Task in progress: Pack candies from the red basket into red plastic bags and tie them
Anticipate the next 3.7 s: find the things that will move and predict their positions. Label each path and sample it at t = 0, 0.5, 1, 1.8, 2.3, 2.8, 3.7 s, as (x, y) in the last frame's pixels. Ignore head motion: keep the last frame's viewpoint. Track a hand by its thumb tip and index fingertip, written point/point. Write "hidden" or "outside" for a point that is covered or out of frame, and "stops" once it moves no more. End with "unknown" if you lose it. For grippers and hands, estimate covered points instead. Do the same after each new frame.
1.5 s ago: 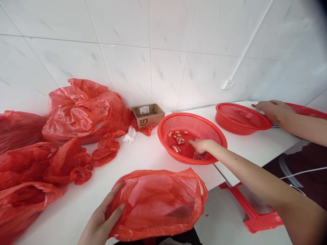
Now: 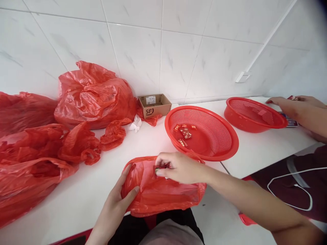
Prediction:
open red plastic bag: (162, 187) (153, 181) (154, 180) (154, 182) (154, 181) (150, 179) (150, 179)
bunch of red and white candy packets: (163, 168) (156, 172) stops
bunch of dark red patterned candy packets: (185, 137) (185, 137) (185, 138) (188, 135) (145, 176) (143, 173) (143, 173)
left hand: (137, 181)/(130, 164) (129, 185)/(119, 166) (130, 183)/(120, 166) (130, 184)/(119, 166) (131, 179)/(121, 161) (124, 188)/(119, 165) (113, 199)/(96, 176)
right hand: (161, 167)/(160, 165) (168, 144)/(159, 143) (185, 142)/(181, 139) (191, 142)/(184, 131) (151, 188)/(138, 169) unknown

